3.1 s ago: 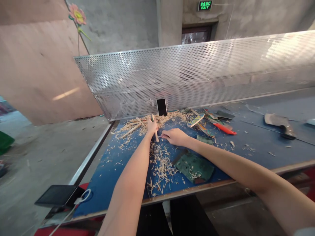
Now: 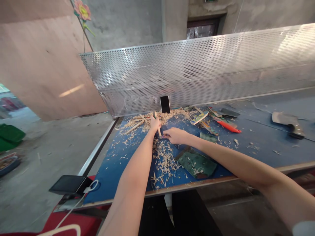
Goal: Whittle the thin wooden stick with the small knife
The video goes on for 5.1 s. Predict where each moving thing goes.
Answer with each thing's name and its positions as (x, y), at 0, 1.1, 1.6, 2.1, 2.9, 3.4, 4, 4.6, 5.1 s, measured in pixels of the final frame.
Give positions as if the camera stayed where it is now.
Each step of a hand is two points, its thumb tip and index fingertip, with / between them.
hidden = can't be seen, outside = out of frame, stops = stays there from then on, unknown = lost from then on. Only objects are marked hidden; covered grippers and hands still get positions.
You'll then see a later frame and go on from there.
small whittling knife: (164, 137) (165, 135) (165, 135) (165, 136) (165, 135) (164, 132) (165, 136) (165, 128) (166, 128)
right hand: (165, 137)/(166, 140) (166, 135)/(166, 133) (165, 135)/(165, 135) (164, 136)/(165, 136) (163, 136)/(164, 136) (165, 133)/(163, 133) (166, 137)/(164, 140) (167, 129)/(165, 130) (167, 129)/(164, 128)

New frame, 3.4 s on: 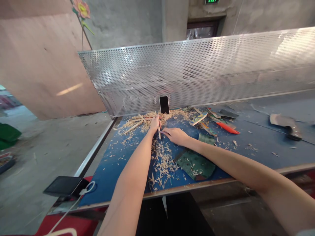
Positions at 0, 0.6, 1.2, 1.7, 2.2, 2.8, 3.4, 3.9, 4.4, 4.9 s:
right hand: (164, 133)/(162, 134) (165, 138)/(163, 140) (166, 130)/(164, 130) (166, 130)/(163, 129) (166, 130)/(163, 130) (164, 134)/(163, 136) (165, 131)/(164, 132) (165, 137)/(164, 140) (167, 133)/(164, 134) (164, 132)/(163, 132)

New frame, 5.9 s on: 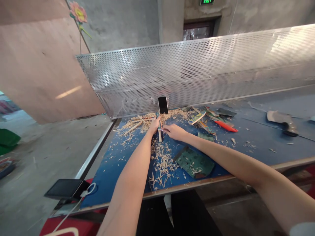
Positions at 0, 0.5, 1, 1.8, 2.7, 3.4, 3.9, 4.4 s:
small whittling knife: (163, 130) (164, 140) (163, 130) (163, 139) (163, 130) (162, 137) (165, 129) (164, 131)
right hand: (164, 130)/(162, 132) (166, 140)/(164, 143) (164, 132)/(161, 131) (165, 140)/(162, 142) (164, 131)/(162, 130) (163, 138)/(162, 141) (165, 130)/(163, 130) (164, 131)/(162, 132)

